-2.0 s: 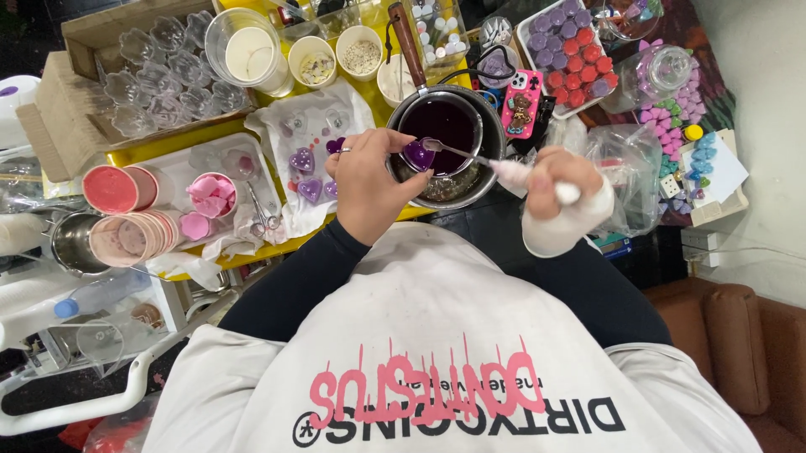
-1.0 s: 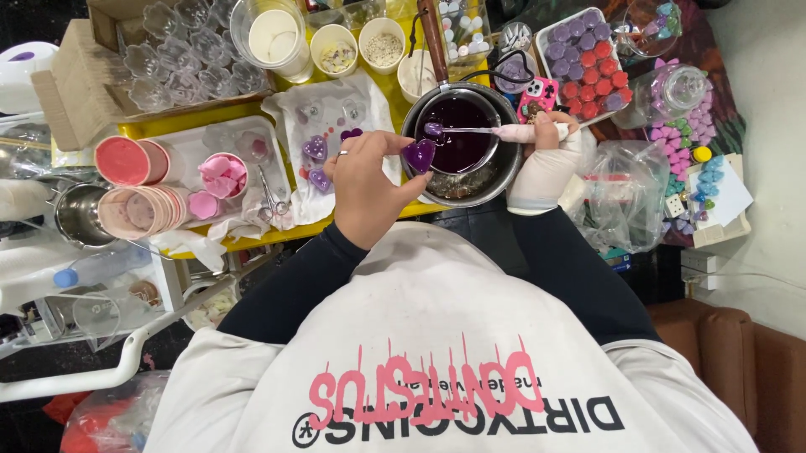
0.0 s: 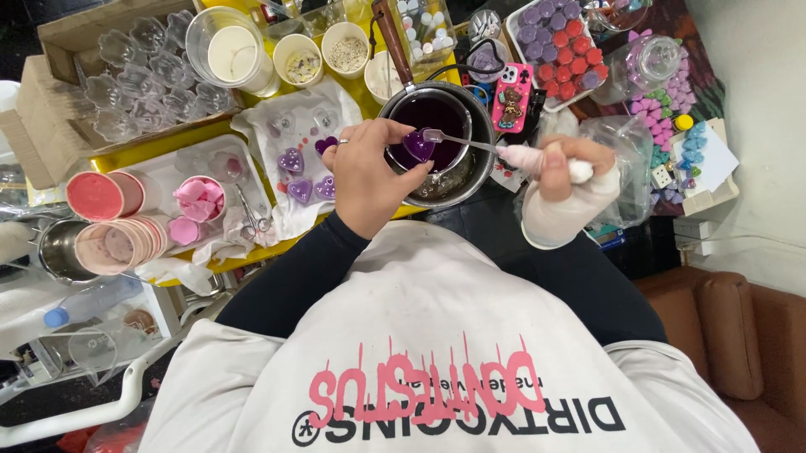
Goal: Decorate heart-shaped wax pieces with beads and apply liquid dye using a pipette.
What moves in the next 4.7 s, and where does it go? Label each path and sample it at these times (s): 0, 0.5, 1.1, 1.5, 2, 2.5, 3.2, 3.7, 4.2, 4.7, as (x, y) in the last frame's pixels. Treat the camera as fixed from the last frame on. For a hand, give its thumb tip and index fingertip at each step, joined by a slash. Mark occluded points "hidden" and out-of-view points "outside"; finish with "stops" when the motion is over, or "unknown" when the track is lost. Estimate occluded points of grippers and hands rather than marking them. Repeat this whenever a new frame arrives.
metal spoon with pink wrapped handle: (511, 154) (516, 146) (485, 127) (498, 119) (515, 140) (490, 176) (494, 125) (498, 119) (511, 137) (495, 174)
heart mold with dark purple wax: (419, 145) (416, 147) (401, 147) (398, 150) (408, 148) (405, 148) (400, 149) (400, 151) (409, 146) (409, 150)
left hand: (426, 168)/(407, 137) (425, 170)/(405, 140) (410, 170)/(388, 142) (407, 172)/(387, 145) (417, 170)/(397, 143) (414, 173)/(395, 142) (409, 173)/(389, 146) (409, 172)/(387, 144) (417, 169)/(396, 140) (417, 172)/(398, 143)
right hand: (556, 153)/(563, 146) (568, 139)/(569, 133) (516, 109)/(518, 110) (540, 101)/(543, 99) (563, 124)/(565, 122) (524, 183)/(534, 184) (527, 111)/(528, 114) (540, 103)/(545, 100) (558, 122)/(559, 119) (529, 181)/(539, 182)

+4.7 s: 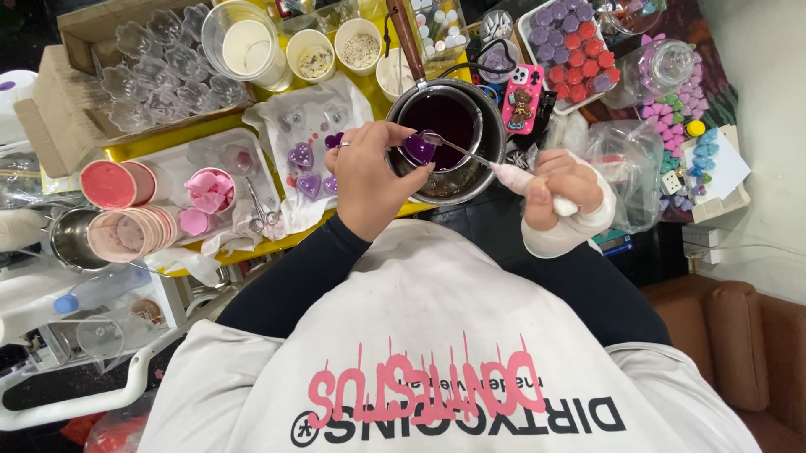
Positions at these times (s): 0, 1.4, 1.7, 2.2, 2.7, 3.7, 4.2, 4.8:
metal spoon with pink wrapped handle: (506, 174) (510, 120) (523, 126) (527, 124) (492, 127) (514, 146) (522, 140) (488, 119)
heart mold with dark purple wax: (419, 147) (410, 145) (414, 139) (417, 142) (412, 143) (420, 141) (416, 144) (401, 143)
left hand: (428, 170)/(409, 140) (418, 167)/(397, 138) (422, 163)/(403, 133) (426, 164)/(408, 138) (420, 166)/(402, 138) (427, 165)/(410, 133) (424, 165)/(405, 135) (410, 166)/(389, 137)
right hand: (541, 181)/(552, 183) (554, 103)/(555, 104) (574, 111)/(573, 111) (574, 110)/(575, 112) (518, 119)/(520, 118) (562, 141)/(564, 136) (575, 132)/(578, 128) (520, 102)/(520, 101)

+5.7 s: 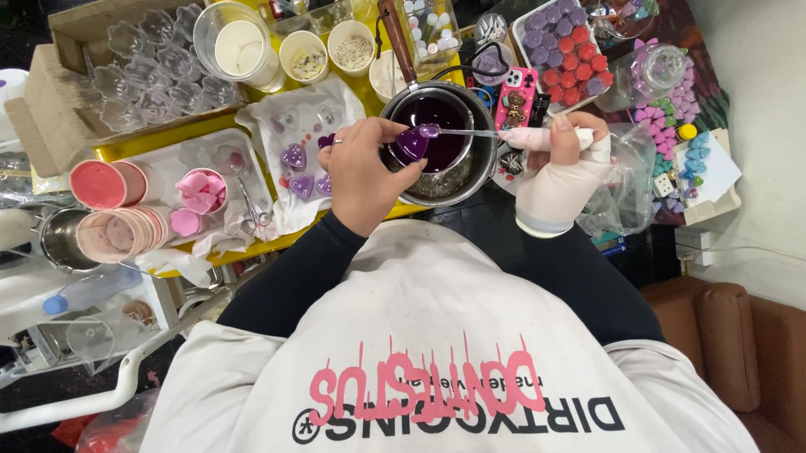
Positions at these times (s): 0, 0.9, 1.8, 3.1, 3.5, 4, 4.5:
metal spoon with pink wrapped handle: (516, 136) (523, 130) (506, 125) (518, 149) (505, 135) (496, 130) (521, 135)
left hand: (421, 164)/(401, 138) (415, 166)/(397, 135) (408, 173)/(387, 149) (422, 172)/(403, 142) (417, 173)/(399, 143) (409, 173)/(390, 147) (421, 171)/(402, 139)
right hand: (564, 123)/(566, 123) (578, 119)/(579, 119) (551, 109)/(551, 109) (572, 139)/(573, 134) (538, 128)/(540, 127) (533, 115)/(533, 115) (573, 121)/(577, 120)

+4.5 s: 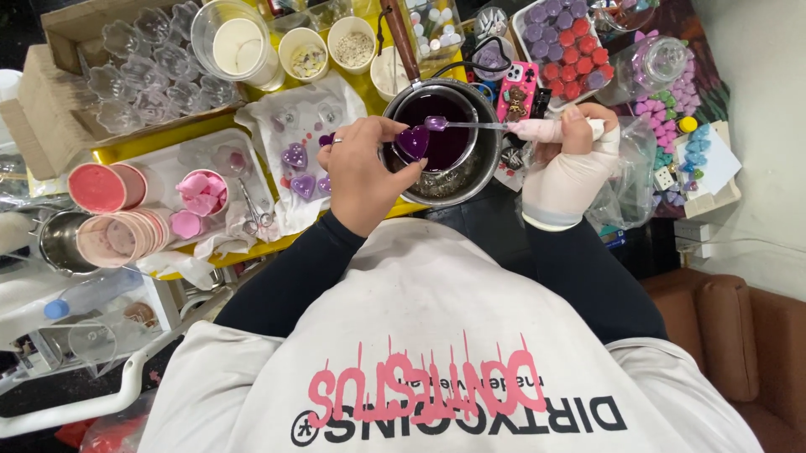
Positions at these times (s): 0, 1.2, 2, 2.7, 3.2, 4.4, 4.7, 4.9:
metal spoon with pink wrapped handle: (523, 128) (509, 130) (452, 129) (394, 149) stops
heart mold with dark purple wax: (412, 142) (408, 145) (319, 166) (205, 177) (155, 186) (188, 179) (216, 171) (230, 176)
left hand: (421, 166)/(401, 134) (417, 168)/(397, 139) (334, 187)/(307, 161) (222, 201)/(186, 171) (179, 209)/(136, 181) (217, 194)/(190, 168) (226, 196)/(172, 136) (210, 143)/(207, 126)
right hand: (575, 114)/(579, 113) (542, 130)/(554, 123) (495, 133)/(512, 115) (511, 150)/(545, 133) (307, 211)/(309, 206) (189, 189)/(186, 152) (216, 186)/(219, 149) (230, 187)/(235, 153)

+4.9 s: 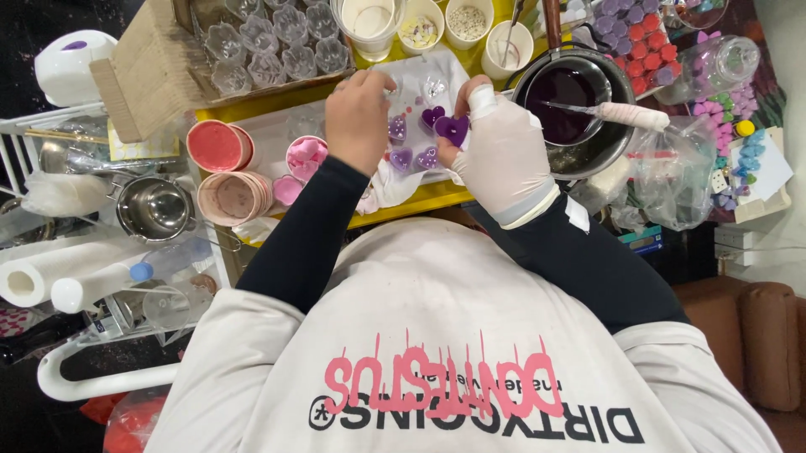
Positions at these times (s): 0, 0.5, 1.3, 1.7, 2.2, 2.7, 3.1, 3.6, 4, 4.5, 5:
heart mold with dark purple wax: (452, 130) (454, 129) (408, 95) (404, 89) (402, 89) (399, 91) (392, 107) stops
thin white candle wick: hidden hidden hidden (326, 197) (322, 198) (362, 191) (397, 184) (446, 176) (528, 158) (540, 140) (537, 138)
left hand: (384, 105)/(389, 88) (382, 88)/(388, 83) (338, 187)/(323, 183) (333, 197)/(316, 198) (331, 198)/(314, 199) (339, 190)/(335, 191) (354, 189)/(361, 186) (427, 136)/(434, 127) (469, 30)/(467, 34) (459, 32)/(458, 33) (459, 28)/(461, 30)
right hand: (440, 143)/(465, 107) (442, 143)/(469, 109) (403, 105)/(417, 75) (402, 98)/(418, 70) (401, 100)/(414, 73) (399, 98)/(414, 76) (424, 126)/(437, 125) (464, 167)/(470, 160) (553, 164)/(556, 161) (558, 161)/(557, 158) (550, 160)/(551, 158)

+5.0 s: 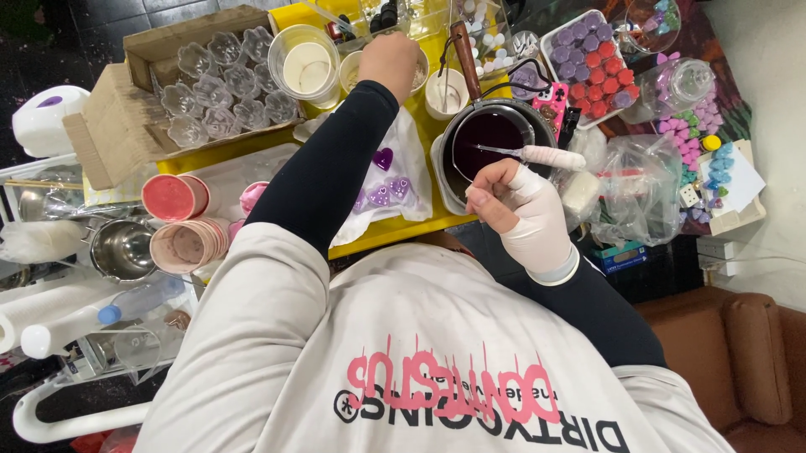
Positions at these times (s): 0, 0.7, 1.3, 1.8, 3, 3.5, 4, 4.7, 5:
lavender wax heart with beads: hidden hidden hidden hidden (346, 251) (343, 301) (341, 309) (342, 314) (341, 315)
thin white candle wick: (461, 174) (449, 161) (369, 221) (363, 212) hidden hidden hidden hidden hidden
left hand: (401, 60)/(404, 62) (428, 83)/(419, 86) (368, 220)/(367, 224) (351, 227)/(361, 217) (356, 263)/(319, 238) (357, 314)/(290, 315) (357, 321)/(287, 323) (356, 328)/(291, 315) (353, 330)/(291, 311)
right hand: (474, 194)/(477, 192) (459, 176)/(463, 171) (388, 225)/(370, 218) (375, 216)/(379, 211) (384, 248)/(386, 241) (373, 293)/(372, 291) (368, 300)/(365, 298) (369, 339)/(355, 306) (362, 328)/(349, 309)

